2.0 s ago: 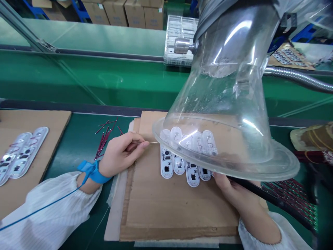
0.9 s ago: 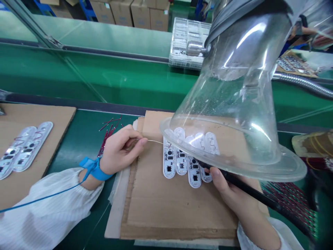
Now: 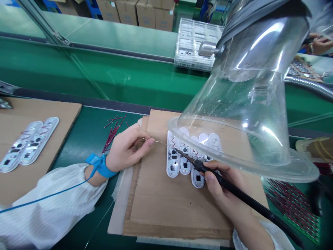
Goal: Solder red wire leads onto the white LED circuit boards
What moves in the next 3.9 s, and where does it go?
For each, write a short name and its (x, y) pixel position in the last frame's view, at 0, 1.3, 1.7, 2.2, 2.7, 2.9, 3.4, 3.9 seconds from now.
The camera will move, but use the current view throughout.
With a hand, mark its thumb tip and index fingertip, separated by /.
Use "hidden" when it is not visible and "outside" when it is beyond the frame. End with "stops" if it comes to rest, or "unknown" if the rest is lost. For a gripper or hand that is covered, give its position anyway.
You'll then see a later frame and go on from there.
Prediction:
black soldering iron: (221, 181) (244, 201) (248, 224) (245, 221) (241, 220) (242, 220) (236, 217) (234, 221)
thin silver solder wire: (155, 141) (161, 153) (171, 163) (171, 165) (170, 165) (170, 165) (169, 165) (163, 166)
left hand: (151, 138)/(148, 144) (157, 151)/(155, 156) (169, 163)/(167, 165) (171, 166)/(167, 166) (171, 166)/(168, 165) (170, 166)/(167, 165) (170, 166)/(168, 166) (160, 163)/(159, 167)
right hand: (202, 173)/(206, 166) (228, 189)/(227, 183) (230, 207)/(227, 202) (227, 207)/(224, 201) (222, 206)/(220, 199) (221, 206)/(219, 198) (219, 207)/(216, 198) (217, 208)/(213, 201)

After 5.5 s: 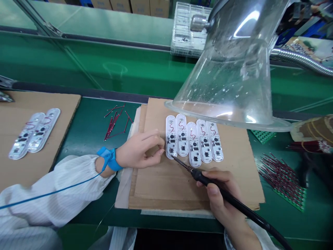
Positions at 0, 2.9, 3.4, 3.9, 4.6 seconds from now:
black soldering iron: (219, 190) hidden hidden (265, 167) (256, 171)
thin silver solder wire: (164, 150) (24, 238) (56, 223) (97, 203) hidden
panel of two white LED boards: (35, 133) (53, 127) (45, 135) (162, 130) (197, 140)
left hand: (160, 148)/(161, 151) (70, 130)/(48, 126) (63, 136)/(44, 129) (165, 128)/(161, 123) (181, 136)/(177, 137)

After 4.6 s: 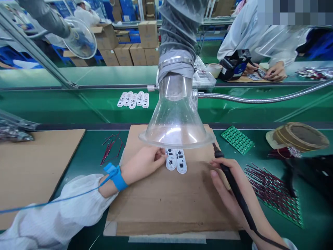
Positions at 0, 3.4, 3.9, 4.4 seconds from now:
black soldering iron: (231, 181) (223, 171) (216, 172) (214, 170)
right hand: (214, 170)/(214, 163) (205, 163)/(206, 161) (196, 161)/(195, 156) (195, 160)/(193, 153)

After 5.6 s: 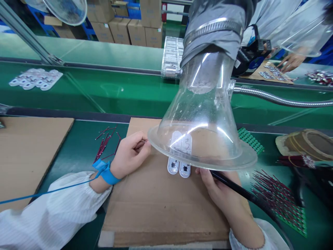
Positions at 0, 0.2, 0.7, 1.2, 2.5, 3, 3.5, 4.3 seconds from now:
black soldering iron: (225, 180) (225, 180) (241, 215) (236, 213) (229, 211) (225, 208) (221, 206) (216, 204)
thin silver solder wire: (149, 141) (149, 146) (165, 159) (165, 161) (165, 162) (161, 159) stops
left hand: (149, 142)/(148, 148) (149, 147)/(150, 147) (163, 160)/(162, 164) (163, 161)/(164, 165) (163, 162)/(165, 165) (156, 156)/(155, 160) (157, 158)/(154, 162) (155, 158)/(153, 163)
right hand: (199, 166)/(198, 171) (206, 169)/(205, 166) (231, 204)/(226, 202) (223, 201)/(221, 199) (215, 202)/(215, 196) (212, 196)/(211, 191) (210, 196)/(208, 192) (204, 196)/(204, 190)

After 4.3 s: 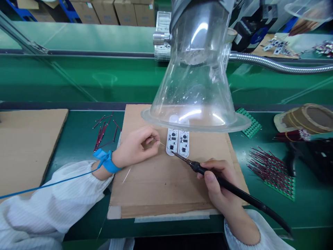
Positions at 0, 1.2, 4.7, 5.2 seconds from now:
black soldering iron: (213, 178) (227, 171) hidden hidden
thin silver solder wire: (160, 142) (155, 135) hidden (181, 161)
banded bundle of red wire leads: (293, 136) (293, 136) (254, 137) (191, 149)
left hand: (155, 142)/(153, 146) (153, 135)/(153, 137) unknown
right hand: (202, 172)/(202, 167) (219, 170)/(215, 159) (265, 135)/(258, 139) (196, 151)/(188, 135)

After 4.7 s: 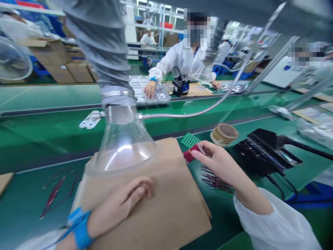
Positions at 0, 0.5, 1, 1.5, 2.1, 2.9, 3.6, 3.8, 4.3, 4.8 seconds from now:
thin silver solder wire: hidden (135, 193) (139, 195) (141, 194) (137, 198) (141, 204) (143, 209) (143, 216) (141, 210) (138, 204)
banded bundle of red wire leads: (193, 153) (137, 175) (139, 176) (139, 177) (138, 179) (143, 179) (144, 182) (143, 185) (146, 177) (145, 178)
right hand: (190, 151)/(192, 154) (143, 179)/(142, 165) (141, 189)/(138, 168) (140, 185)/(135, 165) (138, 196)/(130, 173) (141, 188)/(136, 185) (137, 196)/(133, 185) (135, 201)/(131, 190) (141, 185)/(134, 184) (147, 169)/(142, 169)

